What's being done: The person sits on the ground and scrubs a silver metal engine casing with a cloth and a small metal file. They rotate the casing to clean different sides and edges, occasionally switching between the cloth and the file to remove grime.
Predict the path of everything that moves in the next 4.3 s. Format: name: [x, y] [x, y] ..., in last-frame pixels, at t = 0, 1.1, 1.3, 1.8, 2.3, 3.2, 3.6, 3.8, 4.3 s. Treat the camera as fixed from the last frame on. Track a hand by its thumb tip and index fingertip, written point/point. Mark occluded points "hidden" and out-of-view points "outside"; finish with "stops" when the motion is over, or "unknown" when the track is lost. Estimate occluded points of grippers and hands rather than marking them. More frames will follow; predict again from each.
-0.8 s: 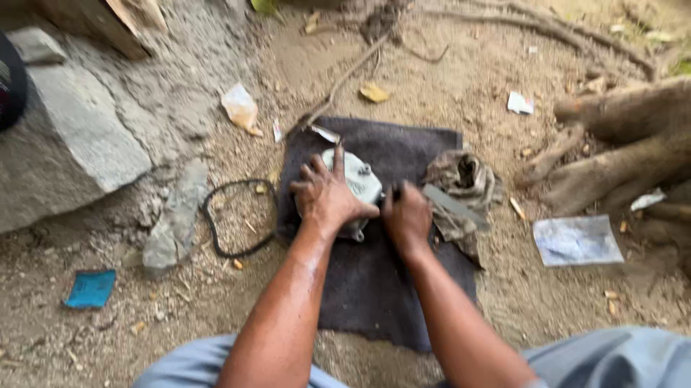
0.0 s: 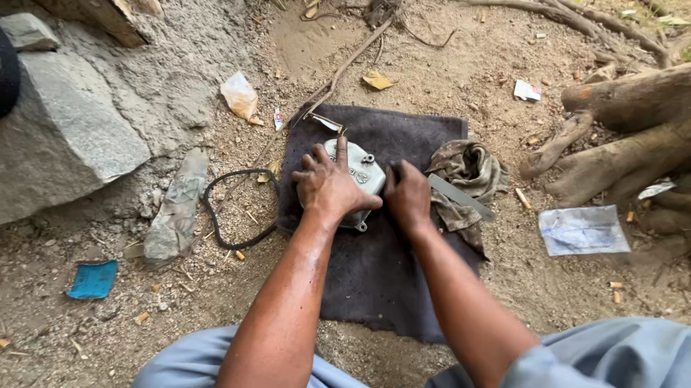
flat grey metal file: [460, 196] [460, 196] [460, 196] [460, 196] [446, 191] [391, 188] [391, 185] [391, 192] [396, 177]
small reddish-brown abrasive strip: [393, 172] [390, 207] [415, 193] [392, 179] [401, 232] hidden hidden hidden hidden
right hand: [386, 176]/[393, 174] [384, 203]/[388, 201] [402, 193]/[403, 189] [388, 181]/[392, 178] [443, 197]/[449, 192] [384, 194]/[389, 183] [387, 194]/[392, 184] [385, 200]/[389, 186] [391, 185]/[397, 172]

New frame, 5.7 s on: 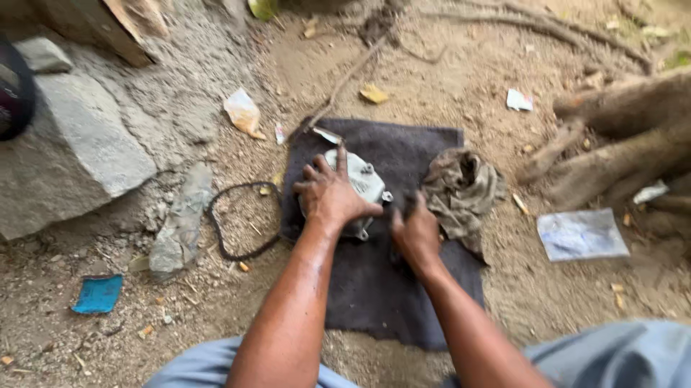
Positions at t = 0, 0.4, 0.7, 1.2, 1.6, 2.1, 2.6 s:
flat grey metal file: [408, 207] [395, 207] [390, 207] [389, 207] [391, 208] [399, 206] [399, 199]
right hand: [394, 206]/[407, 189] [390, 211]/[399, 185] [387, 214]/[392, 189] [384, 211]/[390, 191] [386, 206]/[393, 184] [392, 208]/[397, 187] [393, 200]/[395, 189]

